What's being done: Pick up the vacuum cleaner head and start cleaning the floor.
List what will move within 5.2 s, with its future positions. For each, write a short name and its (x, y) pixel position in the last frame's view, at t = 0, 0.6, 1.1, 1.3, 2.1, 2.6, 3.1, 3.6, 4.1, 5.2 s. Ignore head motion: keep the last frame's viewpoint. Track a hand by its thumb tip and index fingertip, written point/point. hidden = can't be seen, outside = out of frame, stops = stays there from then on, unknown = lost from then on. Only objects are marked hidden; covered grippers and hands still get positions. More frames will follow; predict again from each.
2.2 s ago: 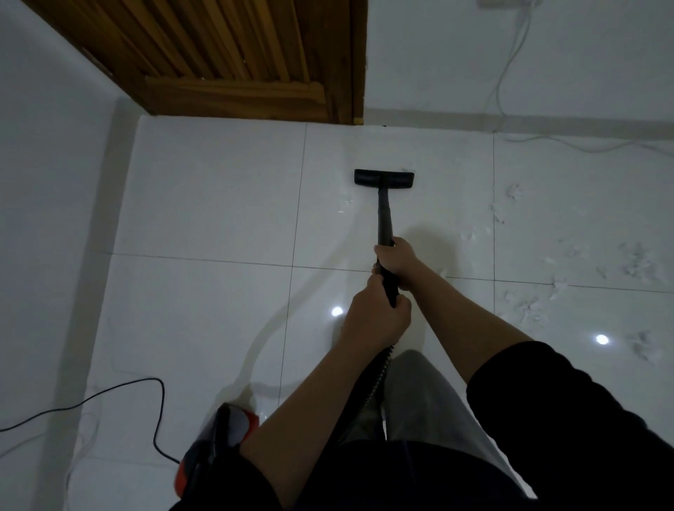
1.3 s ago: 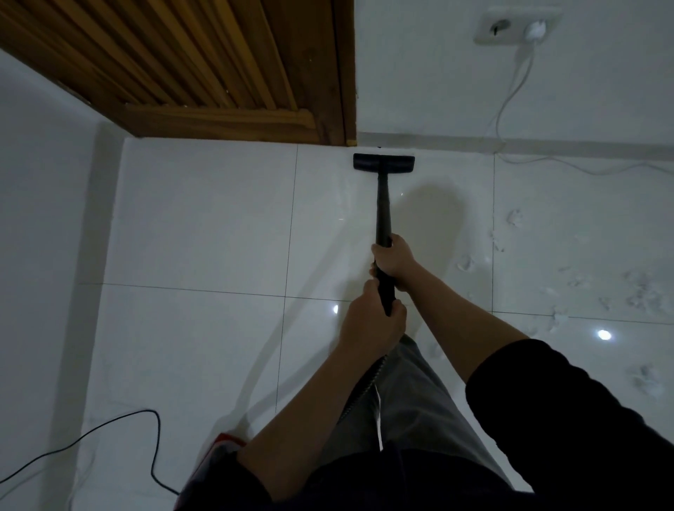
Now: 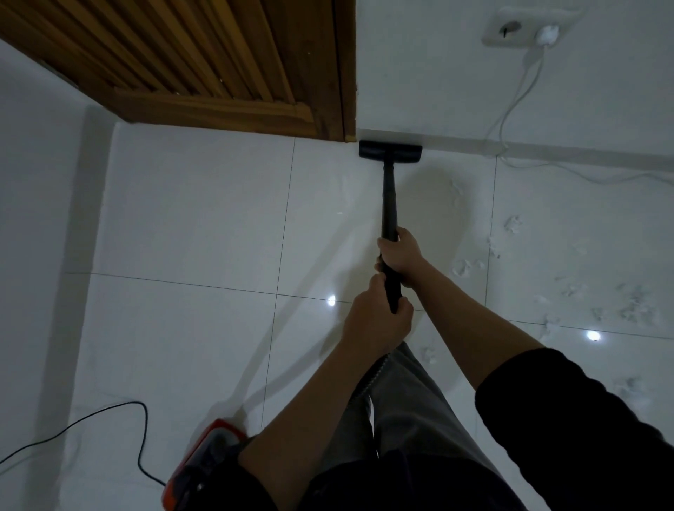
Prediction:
black vacuum wand with floor head: (390, 211) (439, 232) (468, 246) (476, 248) (515, 310) (526, 353) (541, 408) (541, 483) outside outside
red and black vacuum canister: (204, 461) (204, 461) (204, 461) (204, 461) (204, 461) (204, 461) (204, 461) outside outside outside
left hand: (405, 293)/(390, 275) (465, 317)/(446, 296) (496, 331)/(479, 306) (506, 336)/(485, 306) (557, 407)/(529, 373) (566, 471)/(543, 436) outside/(561, 495) outside outside outside
right hand: (381, 243)/(382, 237) (430, 255)/(430, 251) (458, 266)/(457, 265) (465, 269)/(465, 267) (491, 321)/(490, 318) (497, 363)/(493, 351) (506, 412)/(499, 396) (503, 473)/(495, 448) outside outside

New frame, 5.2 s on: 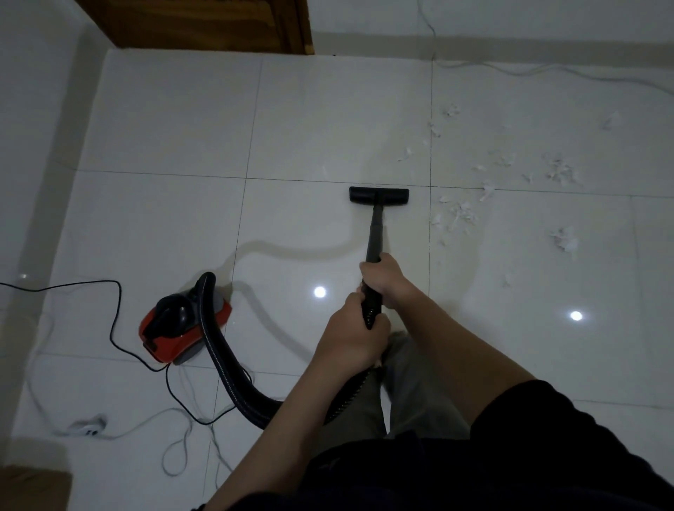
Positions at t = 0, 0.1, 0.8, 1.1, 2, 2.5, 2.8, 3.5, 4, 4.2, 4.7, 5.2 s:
black vacuum wand with floor head: (375, 239) (376, 247) (391, 319) (389, 344) (385, 456) (491, 464) (543, 445) (573, 393) (559, 336) (553, 316) (544, 262) (546, 228)
red and black vacuum canister: (184, 322) (184, 322) (219, 394) (220, 407) outside outside outside (226, 333) stops
left hand: (381, 313)/(378, 301) (383, 325)/(379, 315) (406, 426)/(397, 406) (403, 458)/(394, 435) outside outside outside outside/(633, 509) (629, 447)/(601, 429) (616, 418)/(586, 398) (609, 349)/(588, 340) (609, 310)/(593, 300)
right hand: (363, 269)/(366, 263) (362, 278)/(366, 271) (369, 342)/(376, 326) (367, 368)/(374, 349) (369, 464)/(376, 440) (468, 469)/(467, 446) (511, 456)/(504, 436) (533, 406)/(525, 386) (522, 355)/(524, 340) (518, 337)/(523, 325) (513, 290)/(507, 281) (512, 264)/(507, 255)

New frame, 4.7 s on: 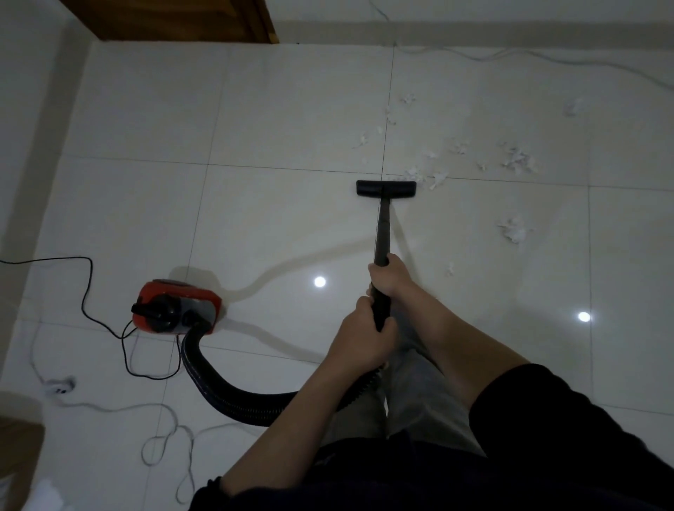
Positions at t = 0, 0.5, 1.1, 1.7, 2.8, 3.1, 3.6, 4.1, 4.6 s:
black vacuum wand with floor head: (382, 238) (390, 207) (387, 188) (373, 143) (362, 51) (368, 33) (368, 10) outside outside
red and black vacuum canister: (176, 307) (176, 307) (176, 307) (176, 307) (172, 177) (177, 161) (178, 143) (188, 131) (201, 111)
left hand: (393, 315)/(385, 308) (401, 280)/(394, 271) (394, 255)/(387, 248) (377, 197)/(372, 195) (361, 81)/(355, 88) (366, 62)/(359, 66) (366, 37)/(359, 42) (372, 22)/(366, 28) outside/(371, 7)
right hand: (372, 266)/(379, 260) (375, 243)/(383, 235) (375, 224)/(383, 218) (362, 183)/(368, 179) (355, 94)/(361, 98) (359, 80)/(364, 85) (359, 60)/(365, 63) (364, 49)/(368, 51) (369, 26)/(375, 33)

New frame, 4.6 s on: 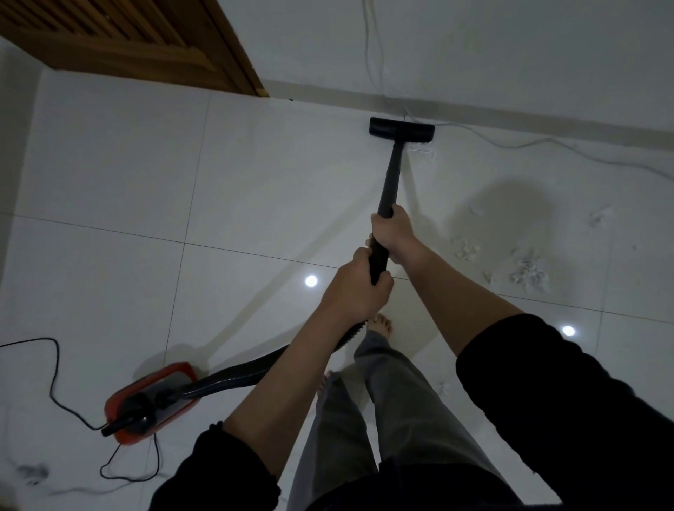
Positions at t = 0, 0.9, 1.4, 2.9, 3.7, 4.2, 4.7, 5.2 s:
black vacuum wand with floor head: (390, 188) (413, 198) (410, 214) (425, 238) (439, 357) (463, 398) (523, 383) (526, 407)
red and black vacuum canister: (150, 402) (160, 425) (160, 425) (160, 425) outside outside outside outside
left hand: (387, 271)/(377, 258) (410, 294)/(398, 278) (409, 299)/(399, 286) (431, 336)/(418, 318) (451, 471)/(440, 434) outside/(465, 489) (556, 502)/(536, 464) outside/(537, 493)
right hand: (375, 218)/(382, 212) (394, 230)/(397, 222) (391, 241)/(394, 233) (405, 265)/(407, 259) (425, 363)/(425, 351) (441, 397)/(441, 386) (497, 383)/(491, 367) (493, 404)/(488, 388)

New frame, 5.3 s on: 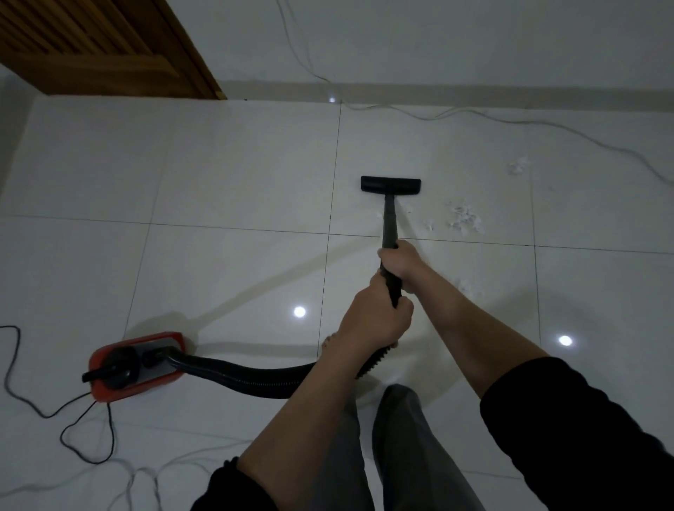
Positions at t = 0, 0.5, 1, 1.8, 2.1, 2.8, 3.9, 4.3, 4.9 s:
black vacuum wand with floor head: (390, 227) (391, 299) (370, 368) (342, 474) outside outside outside outside outside
red and black vacuum canister: (135, 366) (128, 445) outside outside outside outside outside outside outside
left hand: (403, 297)/(393, 280) (405, 396)/(396, 380) (379, 491)/(372, 456) outside outside outside outside outside outside
right hand: (380, 256)/(383, 252) (380, 324)/(382, 312) (364, 380)/(365, 369) (336, 480)/(340, 461) outside/(345, 500) outside outside outside outside

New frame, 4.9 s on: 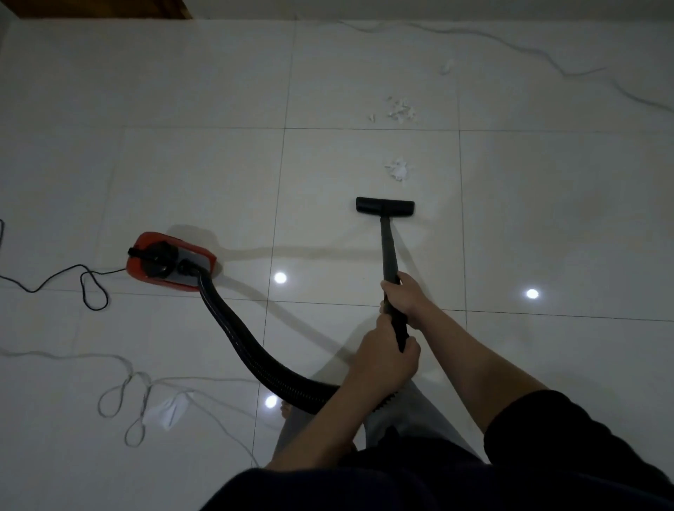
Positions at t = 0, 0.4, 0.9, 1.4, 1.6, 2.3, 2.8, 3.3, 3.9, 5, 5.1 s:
black vacuum wand with floor head: (390, 258) (409, 246) (401, 206) (404, 155) (415, 132) (438, 97) (426, 57) (417, 30) (405, 18) (396, 15) (397, 9)
red and black vacuum canister: (172, 261) (185, 249) (185, 249) (186, 232) (195, 230) (195, 230) (211, 196) (218, 157) (226, 107) stops
left hand: (413, 333)/(401, 325) (440, 321)/(426, 313) (427, 265)/(417, 265) (433, 199)/(423, 202) (440, 181)/(429, 183) (468, 133)/(455, 136) (451, 80)/(445, 80) (439, 45)/(428, 53) (425, 36)/(417, 41) (414, 25)/(402, 35) (414, 20)/(402, 29)
right hand: (384, 285)/(384, 285) (399, 276)/(400, 273) (397, 238)/(399, 237) (399, 192)/(401, 192) (404, 174)/(406, 171) (421, 139)/(421, 139) (413, 101)/(415, 102) (405, 75)/(406, 78) (394, 66)/(397, 61) (388, 57)/(392, 62) (388, 52)/(392, 57)

